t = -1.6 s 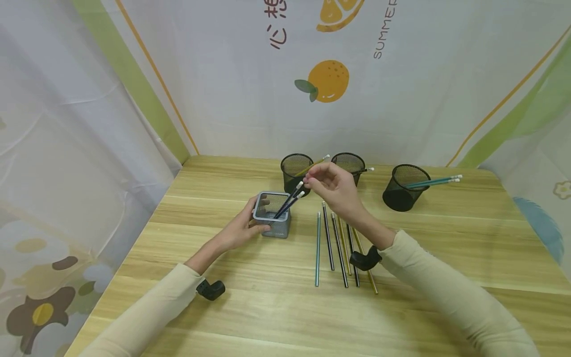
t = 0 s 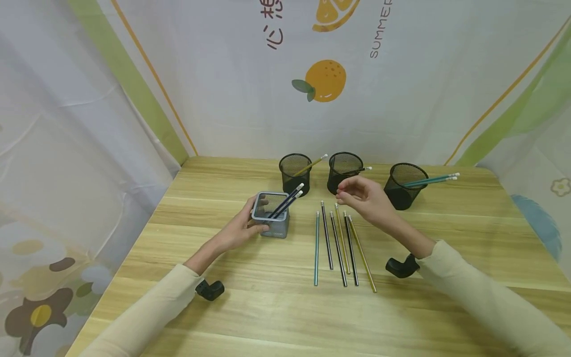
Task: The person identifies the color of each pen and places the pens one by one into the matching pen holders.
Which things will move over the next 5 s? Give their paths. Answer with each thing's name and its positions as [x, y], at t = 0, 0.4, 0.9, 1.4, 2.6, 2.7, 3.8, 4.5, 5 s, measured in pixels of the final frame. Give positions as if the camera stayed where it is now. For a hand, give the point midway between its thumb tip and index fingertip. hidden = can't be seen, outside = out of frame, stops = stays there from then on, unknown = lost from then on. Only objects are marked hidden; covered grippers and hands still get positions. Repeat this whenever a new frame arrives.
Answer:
yellow pencil: [362, 254] [362, 254] [362, 254] [362, 254] [362, 254] [366, 254] [376, 249] [382, 243] [384, 238]
right hand: [336, 193] [342, 197] [351, 205] [358, 212] [356, 240] [356, 241] [365, 237] [372, 229] [374, 224]

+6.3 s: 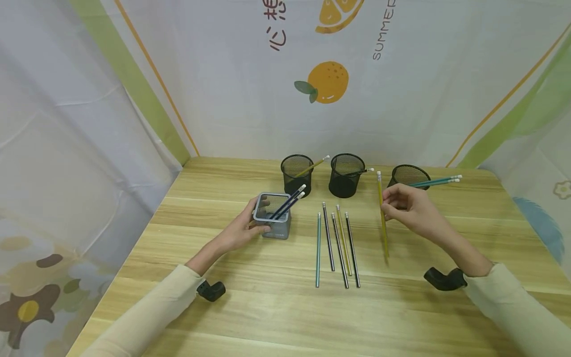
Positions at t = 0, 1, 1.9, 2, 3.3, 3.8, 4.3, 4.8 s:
yellow pencil: [383, 217] [377, 188] [363, 171] [361, 169] [340, 160] [336, 156] [333, 153] [329, 153]
right hand: [378, 205] [375, 183] [362, 168] [361, 166] [336, 158] [334, 155] [333, 151] [329, 149]

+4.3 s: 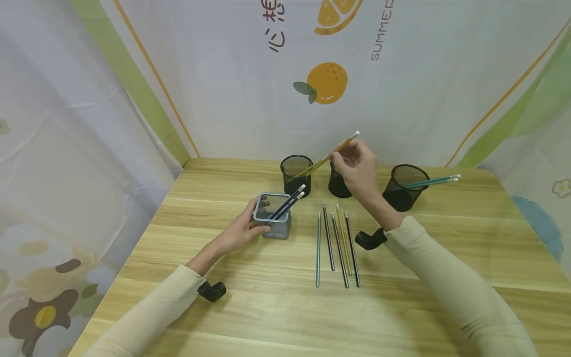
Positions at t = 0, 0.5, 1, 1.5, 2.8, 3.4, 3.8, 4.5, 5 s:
yellow pencil: [332, 154] [329, 153] [320, 159] [313, 166] [306, 171] stops
right hand: [332, 151] [328, 149] [323, 153] [317, 162] [317, 197] [338, 213] [347, 226] [352, 227] [352, 228]

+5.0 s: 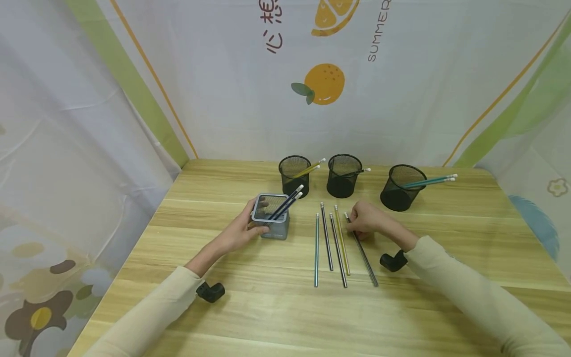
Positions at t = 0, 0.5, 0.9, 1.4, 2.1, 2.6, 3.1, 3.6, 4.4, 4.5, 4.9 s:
black pencil: [360, 249] [364, 248] [365, 243] [365, 237] [364, 225] [359, 211] [361, 195] [374, 170] [406, 138] [407, 138] [399, 145]
right hand: [350, 228] [351, 225] [353, 219] [354, 214] [355, 202] [356, 192] [363, 179] [382, 157] [419, 126] [420, 127] [413, 135]

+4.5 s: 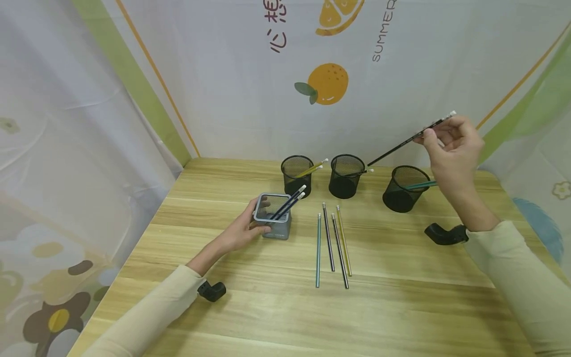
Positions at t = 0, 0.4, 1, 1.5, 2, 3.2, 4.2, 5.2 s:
black pencil: [411, 139] [403, 146] [390, 154] [379, 161] [350, 174] stops
right hand: [425, 128] [417, 136] [405, 143] [395, 150] [390, 152] [374, 177] [357, 199] [343, 214]

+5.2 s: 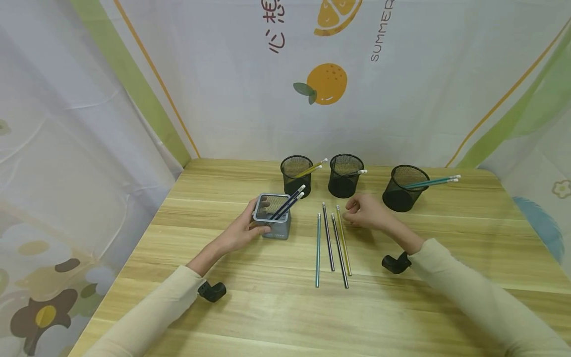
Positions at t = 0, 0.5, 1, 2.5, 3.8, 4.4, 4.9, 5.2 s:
yellow pencil: [344, 241] [344, 241] [345, 241] [356, 240] [351, 220] [347, 213] [343, 206] [341, 200]
right hand: [343, 213] [338, 215] [340, 221] [343, 217] [339, 198] [339, 193] [338, 190] [338, 188]

